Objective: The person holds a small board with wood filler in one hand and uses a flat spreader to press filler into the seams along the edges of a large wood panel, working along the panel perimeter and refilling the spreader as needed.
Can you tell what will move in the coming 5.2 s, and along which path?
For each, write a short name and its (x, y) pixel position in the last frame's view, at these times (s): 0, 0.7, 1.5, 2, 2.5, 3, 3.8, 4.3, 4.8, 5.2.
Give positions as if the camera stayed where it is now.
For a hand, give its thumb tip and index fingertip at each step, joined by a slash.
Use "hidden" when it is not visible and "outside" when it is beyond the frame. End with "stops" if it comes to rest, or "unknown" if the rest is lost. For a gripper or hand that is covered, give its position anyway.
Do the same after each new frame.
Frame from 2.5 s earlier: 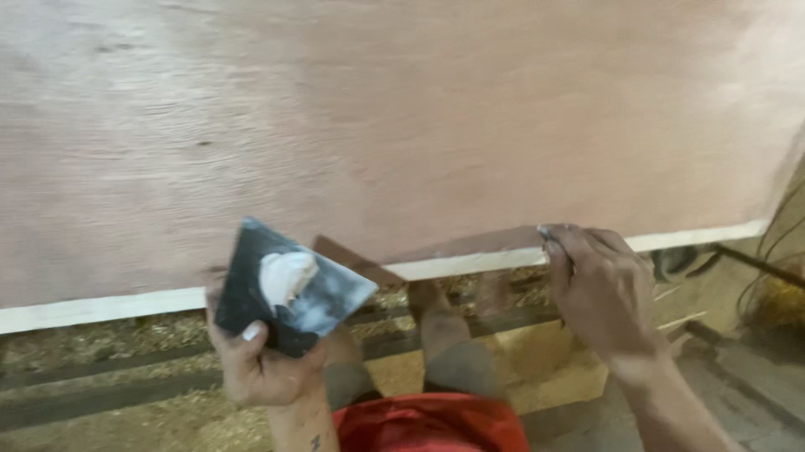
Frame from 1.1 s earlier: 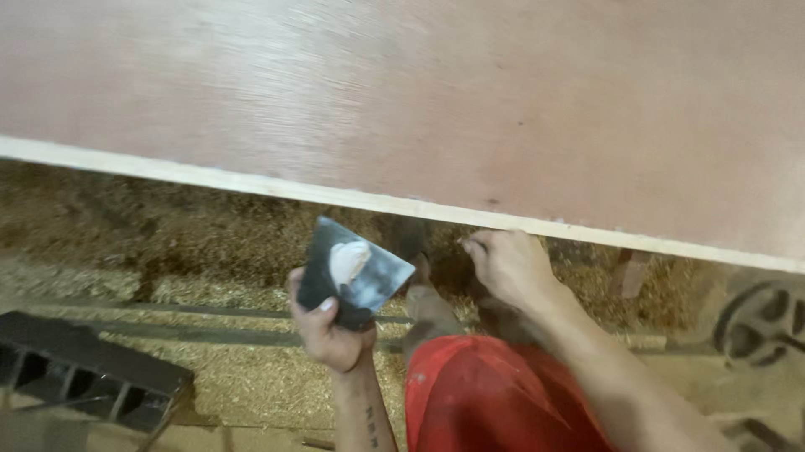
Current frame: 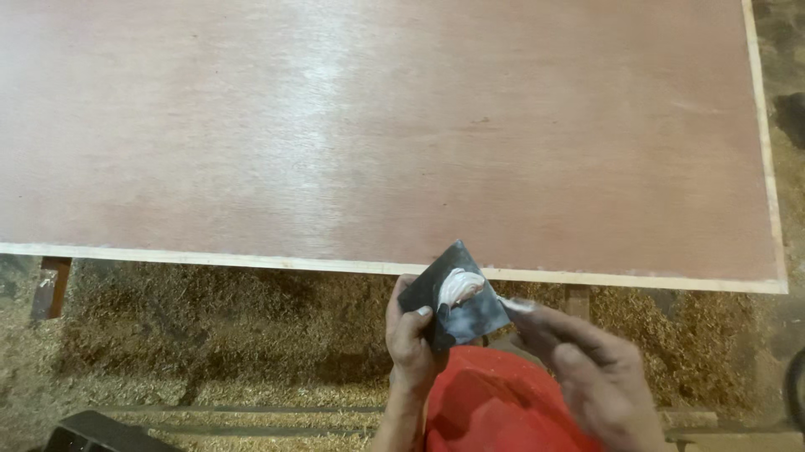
metal plate with wood filler: (453, 299) (450, 307) (185, 392) (57, 412) outside outside outside outside outside outside
flat metal spreader: (526, 314) (566, 293) (307, 436) (115, 379) outside outside outside outside outside outside
left hand: (424, 310)/(431, 288) (417, 322)/(419, 288) (157, 424)/(156, 401) (18, 435)/(36, 404) outside outside outside outside outside outside
right hand: (560, 350)/(539, 314) (591, 282)/(563, 279) (303, 415)/(314, 422) (88, 355)/(93, 360) outside outside outside outside outside outside

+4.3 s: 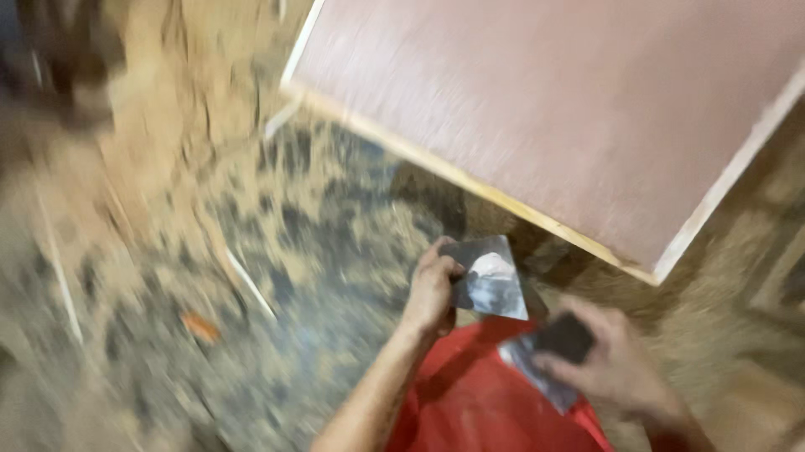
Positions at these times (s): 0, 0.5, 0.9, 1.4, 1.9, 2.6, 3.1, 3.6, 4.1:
metal plate with wood filler: (487, 279) (546, 207) (634, 193) (622, 196) (624, 194) (626, 197) (623, 194) (622, 194) (637, 192)
flat metal spreader: (550, 355) (608, 351) (646, 311) (617, 306) (646, 318) (655, 292) (655, 291) (657, 298) (645, 297)
left hand: (455, 262)/(461, 255) (533, 192)/(541, 182) (623, 172)/(623, 171) (609, 173)/(616, 174) (610, 173)/(625, 171) (610, 176)/(621, 174) (606, 174)/(617, 174) (606, 173)/(618, 173) (621, 172)/(633, 174)
right hand: (540, 363)/(551, 342) (612, 355)/(619, 354) (639, 317)/(655, 312) (606, 304)/(623, 301) (648, 326)/(655, 316) (652, 308)/(662, 289) (659, 309)/(659, 297) (663, 317)/(663, 303) (650, 323)/(653, 304)

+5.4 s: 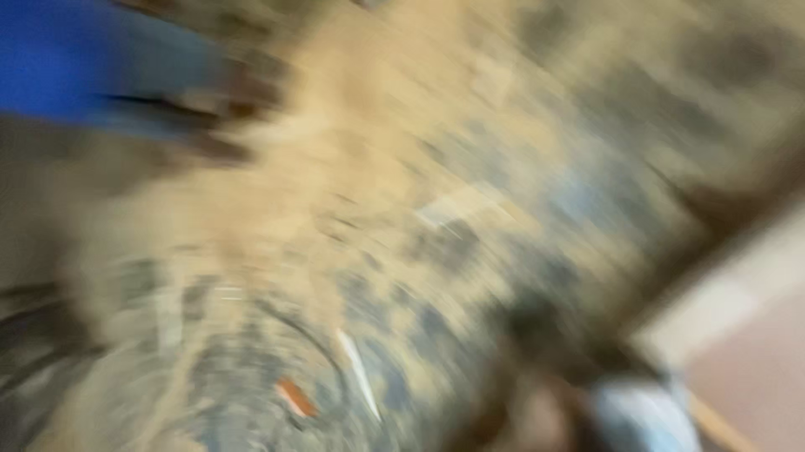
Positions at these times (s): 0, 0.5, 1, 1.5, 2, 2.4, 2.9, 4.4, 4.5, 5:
metal plate with wood filler: (639, 417) (672, 448) outside (637, 423) outside outside outside outside outside outside
left hand: (559, 347)/(572, 320) (631, 443)/(651, 424) outside (611, 416)/(631, 422) (780, 372)/(797, 364) (779, 368)/(792, 365) (778, 367)/(792, 362) outside outside outside
right hand: (603, 396)/(589, 379) outside outside outside outside (629, 425)/(655, 429) outside/(684, 445) outside outside outside

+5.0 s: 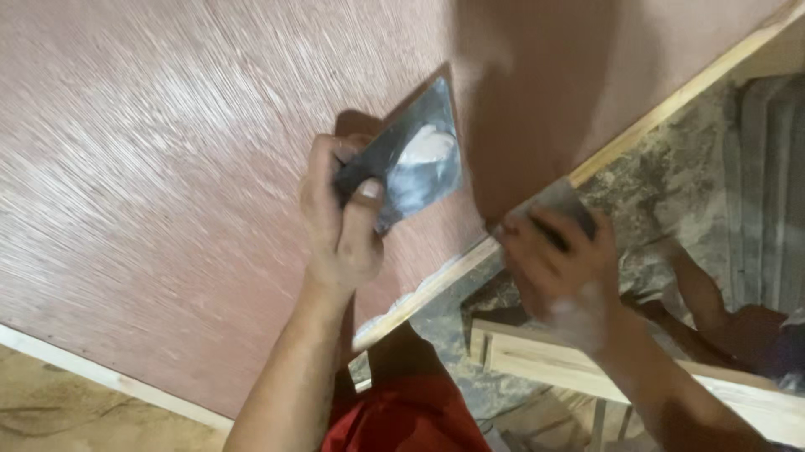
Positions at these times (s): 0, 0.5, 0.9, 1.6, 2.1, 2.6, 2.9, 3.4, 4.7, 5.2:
metal plate with wood filler: (407, 158) (402, 159) (589, 20) (584, 25) (609, 9) outside outside outside (585, 27) (491, 104)
flat metal spreader: (553, 216) (588, 191) (640, 139) (720, 83) (776, 21) (787, 18) (802, 13) outside (746, 53) (670, 99)
left hand: (371, 173)/(370, 167) (372, 184)/(362, 162) (546, 59)/(536, 49) (552, 48)/(543, 43) (620, 47)/(590, 40) outside outside outside (551, 74)/(534, 51) (468, 144)/(449, 119)
right hand: (513, 280)/(500, 245) (554, 247)/(545, 214) (589, 185)/(589, 170) (666, 125)/(661, 102) (709, 102)/(709, 58) (714, 92)/(734, 45) (731, 81)/(741, 36) (738, 58)/(760, 14) (683, 115)/(677, 75) (626, 143)/(624, 117)

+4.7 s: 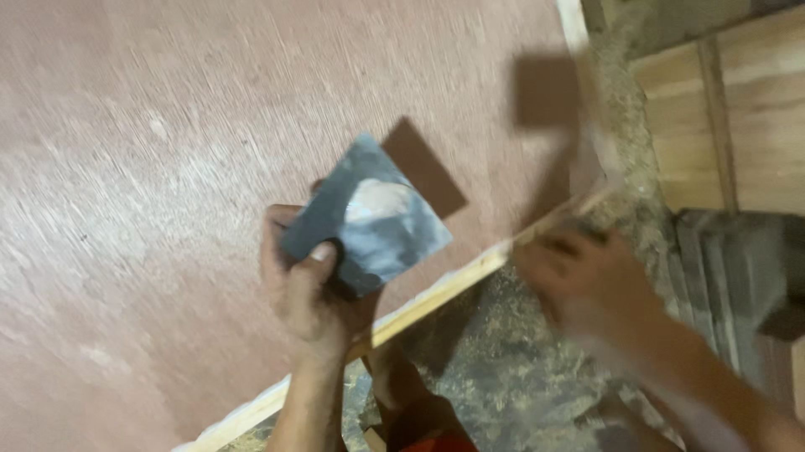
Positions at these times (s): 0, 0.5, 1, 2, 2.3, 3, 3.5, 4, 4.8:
metal plate with wood filler: (365, 218) (276, 275) (180, 349) outside outside outside outside outside outside
flat metal spreader: (569, 236) (496, 271) (445, 301) (237, 403) (184, 425) outside outside outside outside
left hand: (322, 259)/(314, 234) (239, 315)/(233, 284) (133, 398)/(126, 365) outside outside outside outside outside outside
right hand: (522, 282)/(513, 245) (459, 306)/(461, 279) (408, 333)/(412, 313) (223, 411)/(239, 395) (176, 451)/(194, 439) outside outside outside outside

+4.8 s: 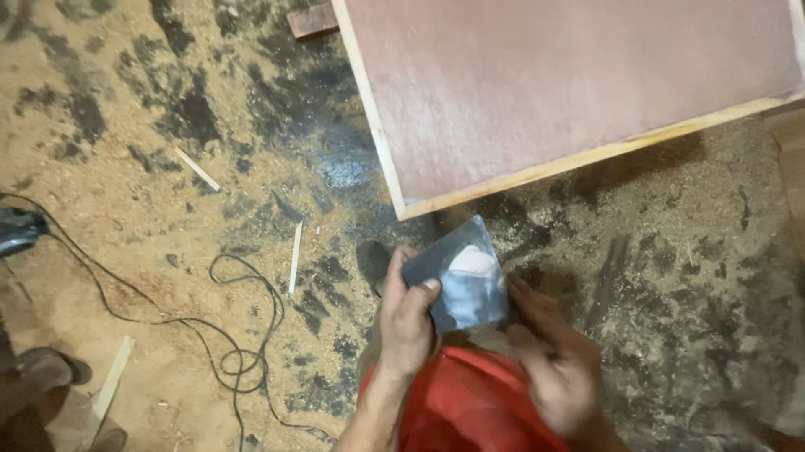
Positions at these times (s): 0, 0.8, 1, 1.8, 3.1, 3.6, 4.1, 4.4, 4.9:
metal plate with wood filler: (459, 276) (508, 295) (487, 258) (418, 144) (371, 206) (366, 271) (378, 275) (368, 273) (364, 269)
flat metal spreader: (516, 299) (584, 311) (512, 318) (401, 260) (475, 226) (443, 192) (430, 181) (426, 183) (444, 184)
left hand: (431, 286)/(428, 272) (481, 308)/(478, 301) (458, 268)/(447, 249) (395, 141)/(395, 134) (351, 223)/(352, 200) (355, 295)/(352, 271) (361, 297)/(353, 276) (353, 296)/(346, 275) (345, 284)/(342, 261)
right hand: (521, 333)/(514, 298) (576, 344)/(561, 322) (537, 328)/(521, 314) (398, 256)/(416, 251) (493, 228)/(478, 225) (444, 225)/(431, 208) (426, 197)/(421, 193) (430, 213)/(422, 201) (447, 218)/(436, 210)

